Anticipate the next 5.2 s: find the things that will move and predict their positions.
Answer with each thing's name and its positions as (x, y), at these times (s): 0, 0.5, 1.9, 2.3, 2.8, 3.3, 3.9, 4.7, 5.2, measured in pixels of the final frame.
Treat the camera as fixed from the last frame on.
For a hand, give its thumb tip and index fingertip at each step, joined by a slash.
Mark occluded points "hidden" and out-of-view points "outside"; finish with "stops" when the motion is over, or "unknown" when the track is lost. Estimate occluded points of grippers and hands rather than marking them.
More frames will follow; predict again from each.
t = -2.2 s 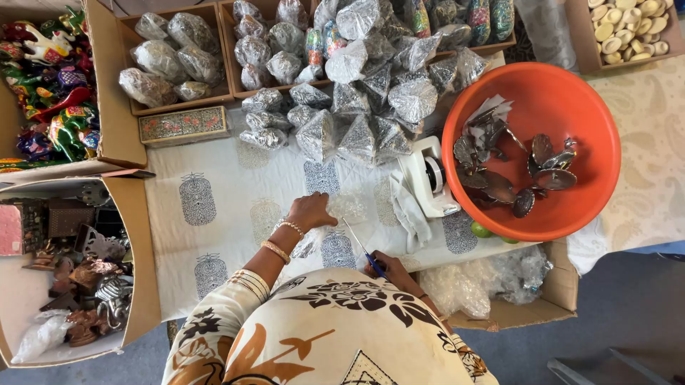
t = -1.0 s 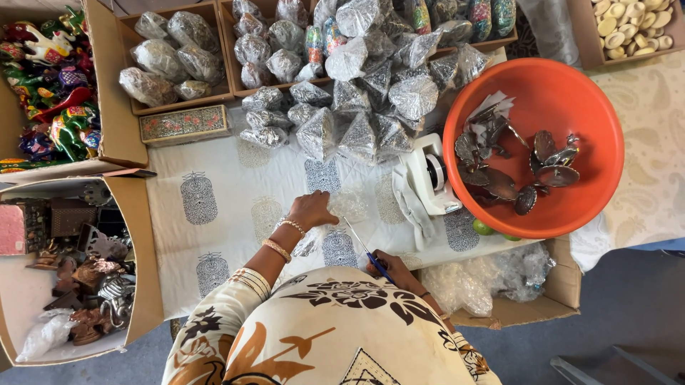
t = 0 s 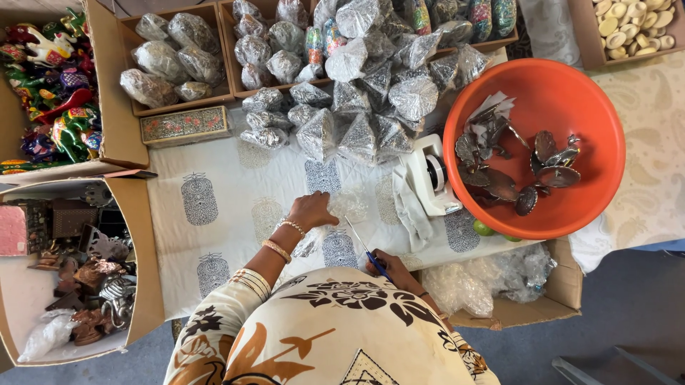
left hand: (336, 224)/(325, 202) (337, 225)/(326, 203) (341, 219)/(347, 188) stops

